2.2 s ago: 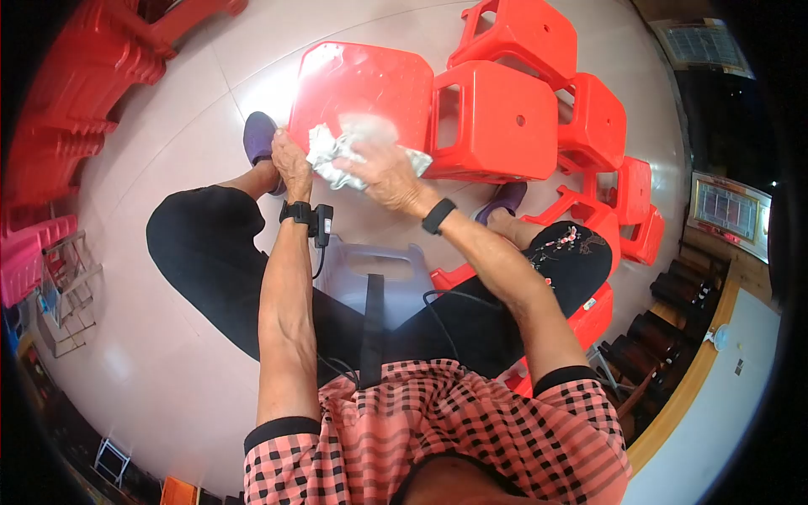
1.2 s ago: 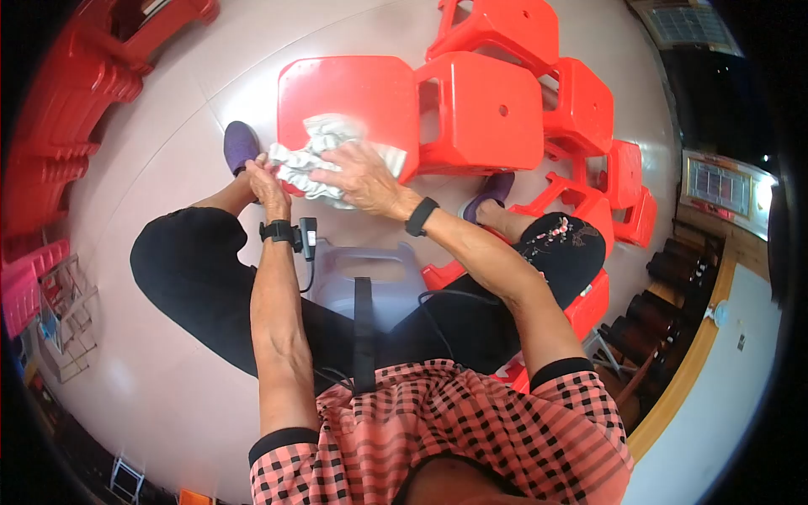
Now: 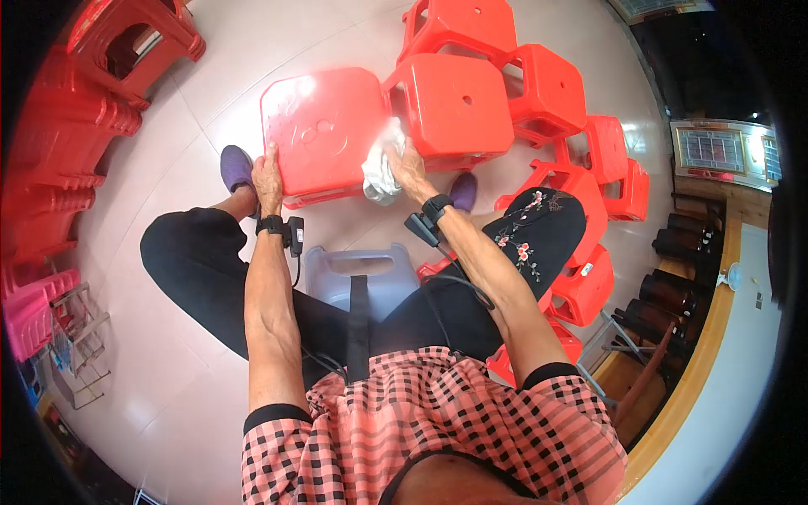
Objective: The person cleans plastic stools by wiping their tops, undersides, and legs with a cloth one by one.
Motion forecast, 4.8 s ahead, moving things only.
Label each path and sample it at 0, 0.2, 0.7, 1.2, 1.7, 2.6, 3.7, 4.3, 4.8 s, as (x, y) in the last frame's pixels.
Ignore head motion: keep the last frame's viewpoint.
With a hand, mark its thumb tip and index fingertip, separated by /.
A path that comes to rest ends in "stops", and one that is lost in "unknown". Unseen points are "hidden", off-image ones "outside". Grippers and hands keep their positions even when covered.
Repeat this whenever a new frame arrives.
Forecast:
red plastic stool: (327, 134) (326, 131) (368, 84) (439, 38) (494, 53) (549, 71) (525, 85) (545, 88) (525, 81)
white cleaning cloth: (383, 167) (386, 156) (420, 146) (424, 173) (489, 160) (634, 144) (600, 125) (547, 74) (541, 8)
left hand: (272, 144)/(272, 157) (278, 146)/(278, 155) (303, 89)/(300, 93) (515, 156)/(509, 98) (539, 133)/(532, 99) (573, 135)/(561, 123) outside/(439, 14) (455, 25)/(427, 57) (440, 20)/(407, 54)
right hand: (385, 144)/(403, 133) (379, 136)/(400, 126) (440, 112)/(424, 115) (462, 133)/(450, 129) (530, 136)/(520, 125) (649, 130)/(654, 116) (589, 124)/(604, 121) (544, 32)/(563, 9) outside

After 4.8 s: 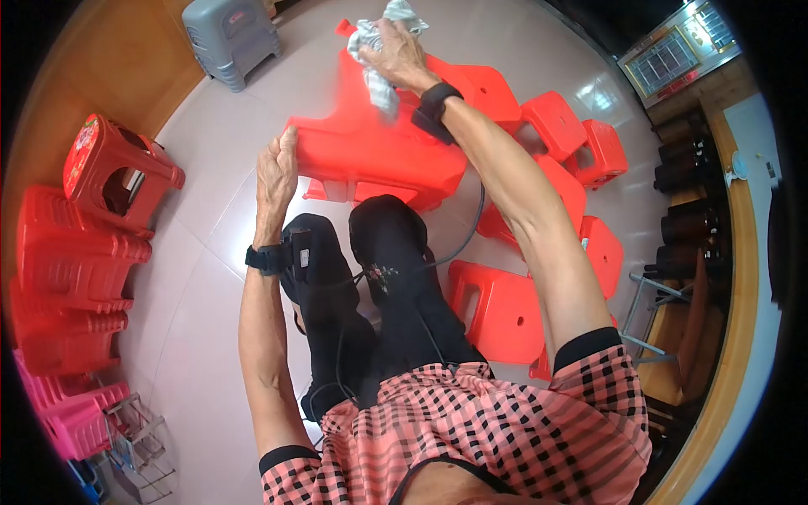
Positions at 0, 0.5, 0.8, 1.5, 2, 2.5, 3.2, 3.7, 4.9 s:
red plastic stool: (376, 129) (405, 115) (399, 116) (410, 111) (401, 117) (412, 112) (417, 97) (419, 131) (437, 110)
white cleaning cloth: (383, 53) (338, 168) (410, 66) (352, 110) (471, 132) (393, 122) (399, 88) (425, 49) (413, 157)
left hand: (291, 126)/(288, 157) (300, 115)/(302, 148) (298, 119)/(298, 154) (300, 117)/(320, 132) (309, 116)/(321, 136) (321, 109)/(331, 111) (376, 161)/(379, 156) (407, 109)/(414, 106) (388, 183)/(394, 184)
right hand: (362, 51)/(377, 27) (331, 209)/(324, 168) (401, 40)/(412, 19) (328, 164)/(325, 126) (469, 168)/(486, 143) (368, 169)/(385, 132) (390, 130)/(399, 98) (422, 79)/(435, 56) (409, 200)/(407, 164)

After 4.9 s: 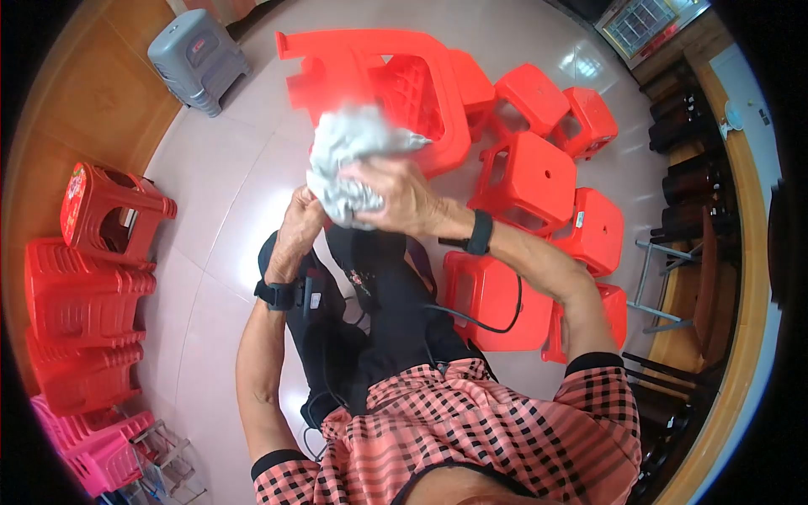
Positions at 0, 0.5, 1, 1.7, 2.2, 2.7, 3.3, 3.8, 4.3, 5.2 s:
red plastic stool: (376, 107) (368, 127) (374, 111) (371, 112) (383, 116) (371, 113) (367, 109) (364, 102) (367, 99) (374, 99)
white cleaning cloth: (351, 162) (324, 37) (368, 134) (417, 110) (407, 46) (438, 125) (333, 63) (399, 87) (355, 113) (387, 168)
left hand: (337, 191)/(346, 190) (340, 193)/(344, 184) (301, 154)/(330, 157) (333, 164)/(339, 161) (329, 167)/(337, 172) (324, 150)/(332, 153) (301, 134)/(318, 146) (303, 95)/(316, 100) (307, 93)/(327, 97) (309, 92)/(318, 96)
right hand: (356, 205)/(343, 170) (327, 50)/(332, 26) (359, 176)/(370, 146) (415, 145)/(421, 118) (411, 48)/(428, 19) (436, 154)/(440, 119) (328, 100)/(336, 59) (392, 128)/(406, 101) (333, 161)/(344, 124) (364, 187)/(365, 166)

